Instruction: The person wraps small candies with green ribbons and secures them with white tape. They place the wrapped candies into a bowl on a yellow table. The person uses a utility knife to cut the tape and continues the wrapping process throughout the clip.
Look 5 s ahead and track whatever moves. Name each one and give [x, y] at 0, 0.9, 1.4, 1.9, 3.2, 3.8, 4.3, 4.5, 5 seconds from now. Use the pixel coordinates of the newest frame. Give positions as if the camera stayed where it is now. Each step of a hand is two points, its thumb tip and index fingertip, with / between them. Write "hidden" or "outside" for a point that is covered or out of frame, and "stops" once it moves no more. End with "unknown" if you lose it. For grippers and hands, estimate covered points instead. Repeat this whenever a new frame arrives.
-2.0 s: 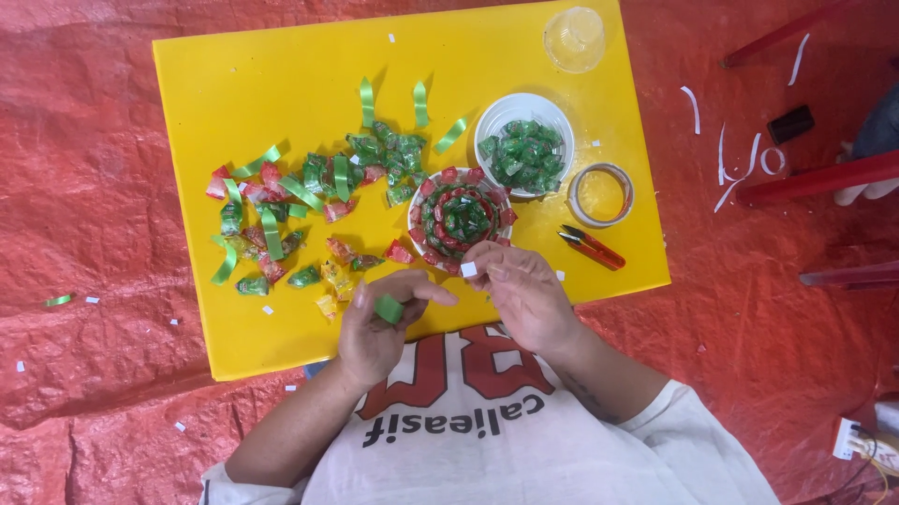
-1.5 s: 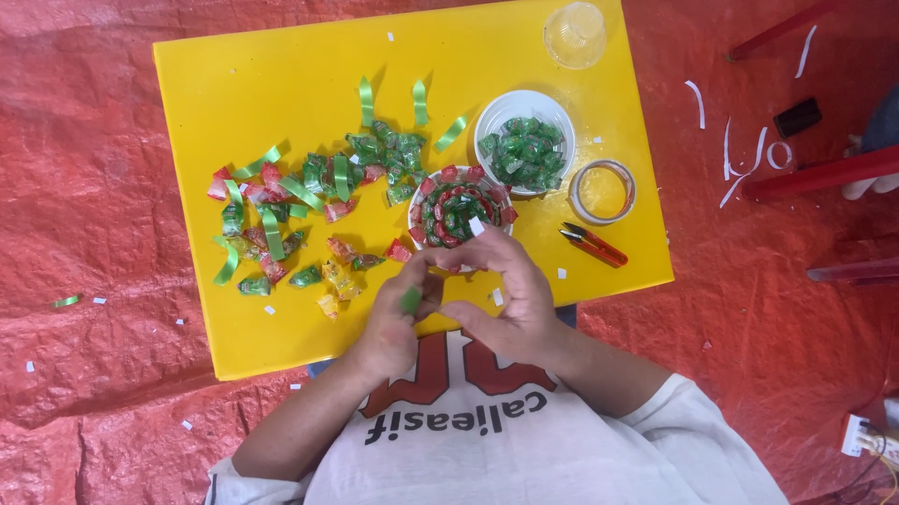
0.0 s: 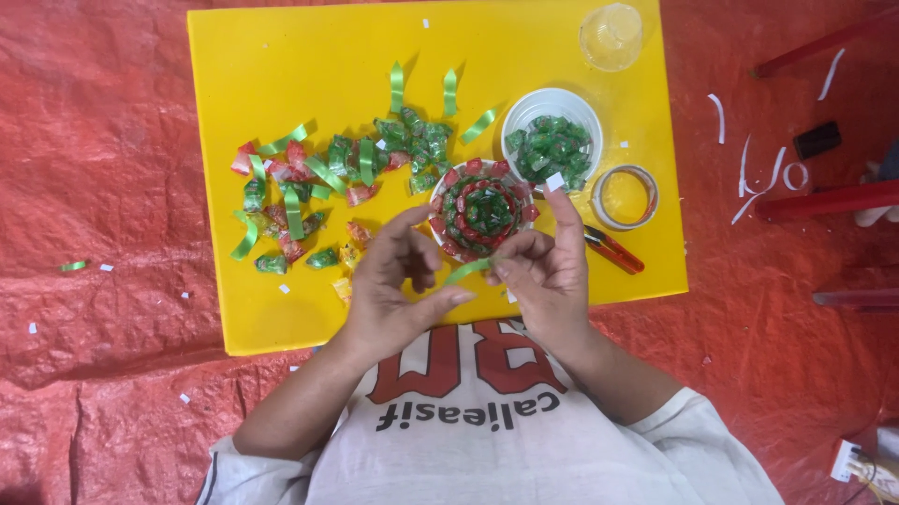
green ribbon strip: [469, 269] [482, 278] [482, 277] [440, 245] [458, 255] [461, 259] [445, 251] [446, 254] [461, 279]
small white tape piece: [555, 181] [568, 183] [507, 182] [498, 261] [480, 275] [480, 274] stops
left hand: [466, 288]/[431, 214] [478, 298]/[480, 301] [465, 287]/[475, 247] [462, 257]/[464, 252] [467, 273]/[477, 259] [474, 280]/[474, 263] [475, 277]/[463, 244] [475, 278]/[462, 243] [455, 276]/[478, 243]
right hand: [498, 265]/[549, 190] [491, 264]/[569, 188] [493, 282]/[504, 194] [504, 280]/[499, 266] [488, 281]/[480, 279] [488, 280]/[482, 277] [493, 278]/[488, 265] [489, 284]/[485, 271] [494, 279]/[488, 285]

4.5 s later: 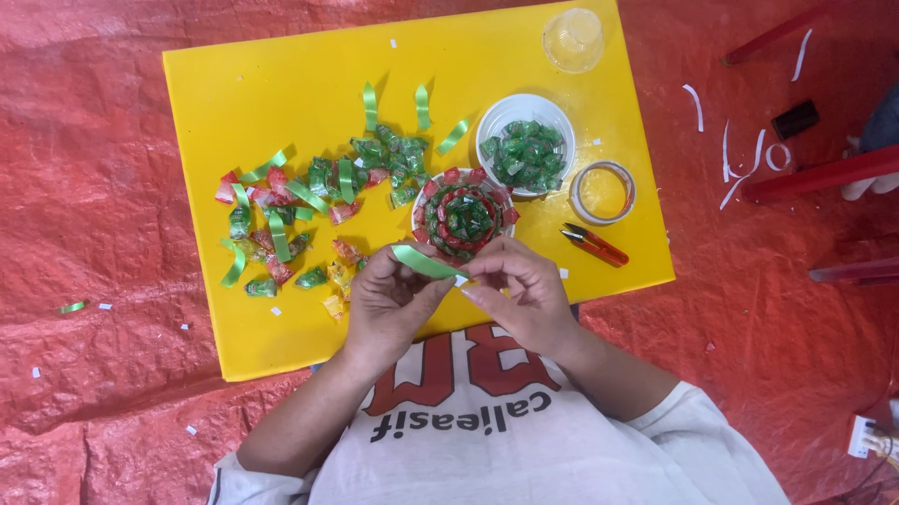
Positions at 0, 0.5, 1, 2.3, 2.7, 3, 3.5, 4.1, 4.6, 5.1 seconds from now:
green ribbon strip: [424, 262] [440, 286] [444, 287] [445, 276] [457, 284] [445, 291] [439, 294] [445, 287] [444, 293] [442, 302]
left hand: [454, 283]/[439, 251] [430, 283]/[449, 249] [455, 292]/[457, 279] [454, 284]/[454, 260] [462, 292]/[466, 271] [462, 295]/[468, 281] [455, 294]/[463, 286] [461, 293]/[470, 279] [458, 300]/[465, 298] [457, 309]/[469, 302]
right hand: [468, 289]/[463, 276] [472, 283]/[467, 289] [471, 284]/[468, 289] [482, 289]/[473, 276] [480, 286]/[480, 263] [481, 290]/[481, 267] [479, 288]/[486, 245] [479, 292]/[469, 277] [484, 293]/[466, 285] [479, 299]/[461, 294]

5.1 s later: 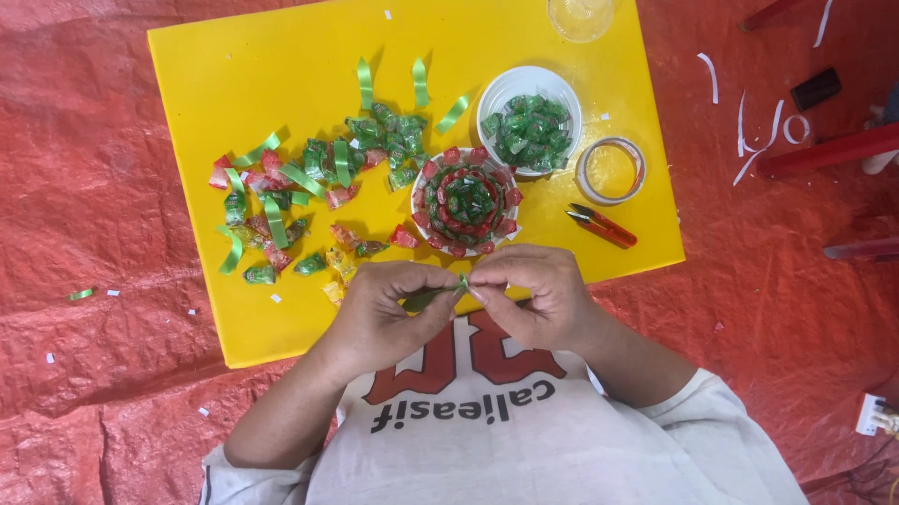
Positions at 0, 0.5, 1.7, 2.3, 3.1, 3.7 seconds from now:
green ribbon strip: [438, 292] [438, 291] [439, 292] [439, 291] [446, 261] [457, 218]
small white tape piece: [466, 282] [469, 280] [470, 279] [470, 277] [512, 253] [529, 229]
left hand: [454, 299]/[467, 291] [460, 294]/[470, 284] [461, 292]/[471, 280] [464, 293]/[474, 282] [448, 272]/[465, 263] [451, 223]/[451, 221]
right hand: [477, 288]/[459, 283] [481, 286]/[464, 283] [478, 282]/[462, 286] [479, 282]/[463, 286] [523, 256]/[511, 255] [547, 222]/[543, 215]

